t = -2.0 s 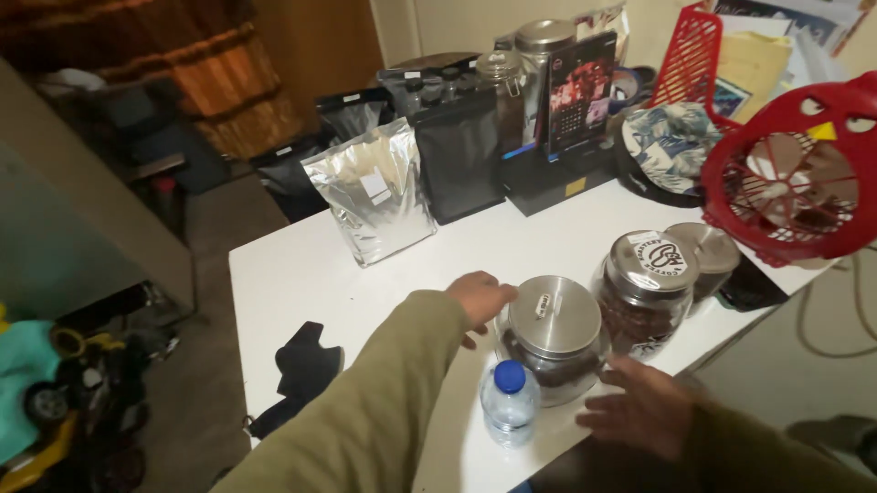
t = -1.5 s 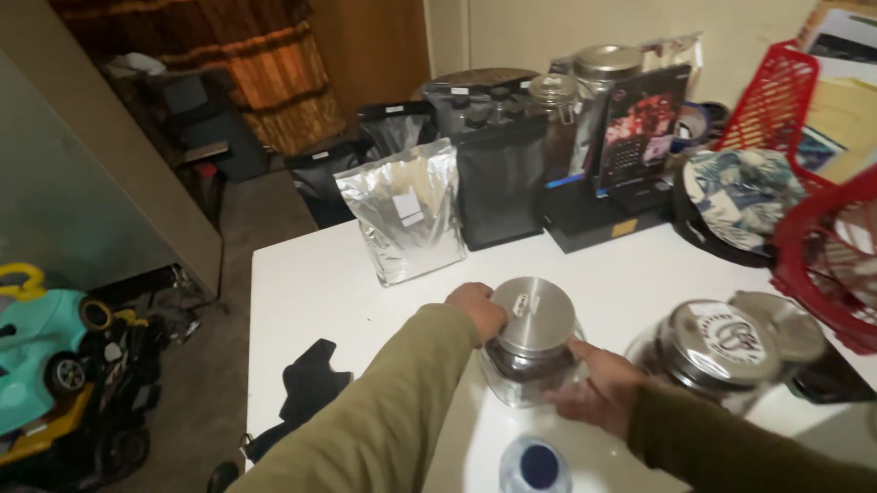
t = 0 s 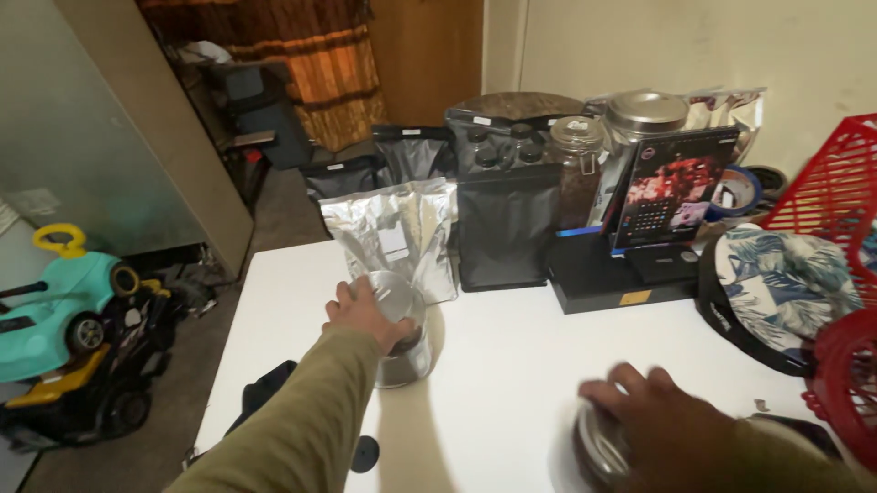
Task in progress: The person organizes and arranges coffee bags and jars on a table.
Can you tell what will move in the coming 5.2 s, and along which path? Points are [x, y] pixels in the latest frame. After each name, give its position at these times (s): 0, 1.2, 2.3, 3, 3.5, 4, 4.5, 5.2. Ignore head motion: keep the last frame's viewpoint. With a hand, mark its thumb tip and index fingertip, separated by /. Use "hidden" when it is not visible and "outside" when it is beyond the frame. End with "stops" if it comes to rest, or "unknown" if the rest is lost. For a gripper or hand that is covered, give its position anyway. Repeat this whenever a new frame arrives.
wide glass jar with steel lid: [393, 333] [396, 332] [373, 321] stops
tall glass jar with logo stickers: [603, 445] [470, 301] stops
small glass jar with steel lid: outside outside [567, 372] [527, 303] [535, 292] stops
black smartphone: [806, 435] [806, 435] [806, 435] [806, 435] [806, 435] [788, 449] [777, 456] [764, 411]
left hand: [411, 328]/[360, 279] [412, 344]/[367, 277] [475, 337]/[467, 260] [472, 328]/[467, 256] [466, 327]/[466, 252] [475, 327]/[461, 255] [469, 321]/[452, 253] [472, 327]/[451, 261]
right hand: [619, 477]/[581, 389] [538, 301]/[527, 243] [561, 397]/[555, 318] [535, 322]/[519, 254] [719, 353]/[714, 341] unknown

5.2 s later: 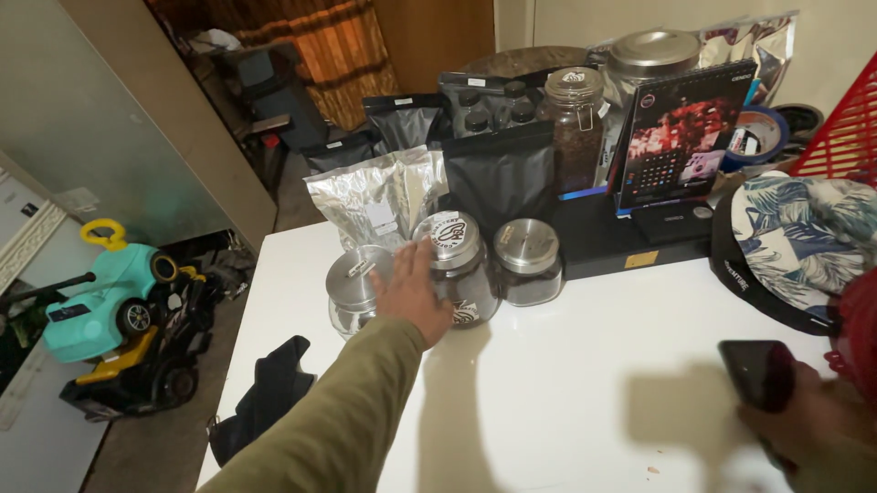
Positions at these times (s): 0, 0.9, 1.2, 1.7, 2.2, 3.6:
black smartphone: [761, 383] [793, 399] [814, 391] [814, 391] [814, 391] hidden
black cloth: [266, 397] [273, 387] [275, 387] [275, 387] [275, 387] [302, 445]
brown wallet: outside outside outside [301, 475] [307, 478] hidden
left hand: [445, 303]/[422, 237] [274, 368]/[227, 360] [293, 415]/[256, 414] outside/[280, 411] [309, 480]/[277, 417] unknown
right hand: [738, 414]/[783, 375] [766, 423]/[796, 373] [705, 427]/[711, 376] [562, 405]/[543, 381] [561, 402]/[554, 391] unknown

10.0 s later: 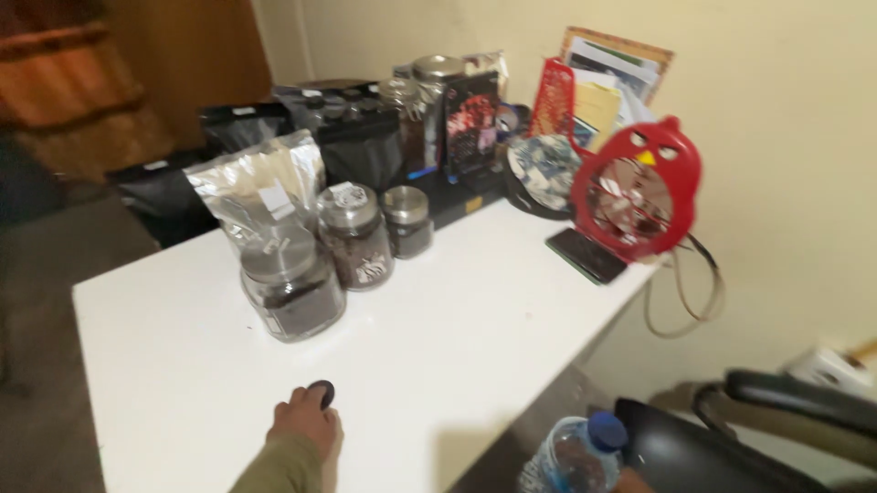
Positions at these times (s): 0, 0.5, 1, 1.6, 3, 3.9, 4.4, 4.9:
black cloth: hidden hidden hidden hidden hidden [579, 148] [640, 97] [640, 97]
plastic water bottle with blue cap: hidden hidden [554, 381] [535, 289] [548, 247] [552, 244] [564, 208] [559, 202]
small black disc: [322, 393] [338, 407] [485, 354] [538, 245] [545, 234] [548, 231] [552, 171] [537, 166]
left hand: [331, 414]/[318, 387] [338, 411]/[326, 402] [480, 345]/[479, 350] [562, 258]/[529, 237] [562, 241]/[537, 235] [567, 239]/[542, 230] [562, 183]/[543, 171] [555, 174]/[533, 167]

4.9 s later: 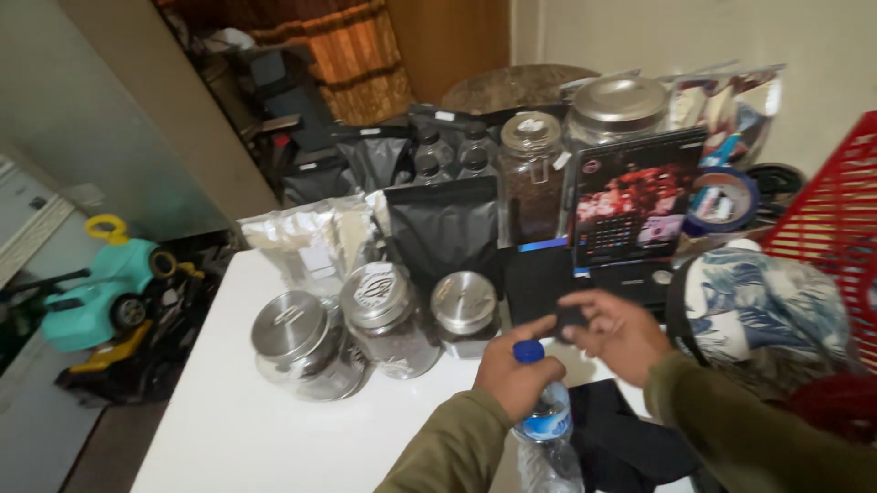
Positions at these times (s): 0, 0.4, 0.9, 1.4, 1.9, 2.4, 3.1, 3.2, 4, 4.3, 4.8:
black cloth: [623, 441] [623, 441] [623, 441] outside outside outside outside outside outside hidden outside
plastic water bottle with blue cap: [544, 419] [495, 447] [507, 455] outside outside outside outside outside outside outside outside
small black disc: [570, 322] [567, 281] [552, 298] [552, 298] hidden hidden hidden hidden hidden hidden hidden
left hand: [557, 369]/[551, 327] [509, 402]/[500, 382] [529, 412]/[507, 409] outside outside outside outside outside outside outside outside
right hand: [567, 334]/[563, 304] [562, 284]/[567, 275] [575, 350]/[573, 338] outside/[555, 443] [522, 486]/[525, 435] outside outside outside/[380, 457] outside outside [117, 485]/[120, 442]

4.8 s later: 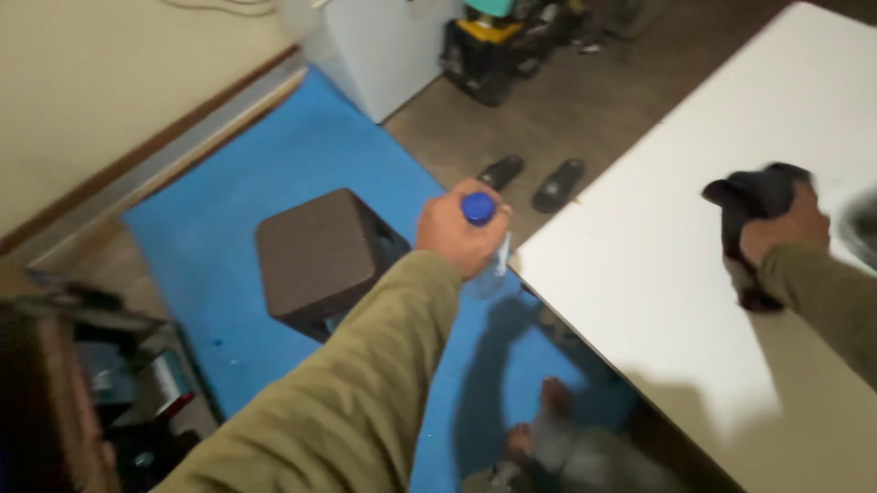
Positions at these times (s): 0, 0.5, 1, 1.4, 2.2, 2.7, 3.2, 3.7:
black cloth: [754, 216] [714, 114] [500, 149] [687, 88] [708, 2] [785, 6] outside [594, 26]
plastic water bottle with blue cap: [484, 246] [509, 170] [521, 94] [531, 71] [586, 11] outside outside outside
left hand: [505, 208]/[492, 206] [527, 135]/[515, 136] [554, 62]/[547, 60] [557, 51]/[550, 49] [617, 1]/outside outside outside outside
right hand: [726, 220]/[751, 183] [709, 179]/[717, 145] [534, 203]/[524, 186] [715, 139]/[755, 130] [712, 79]/[761, 72] [776, 92]/[792, 84] [688, 16]/[687, 11] [608, 102]/[609, 103]

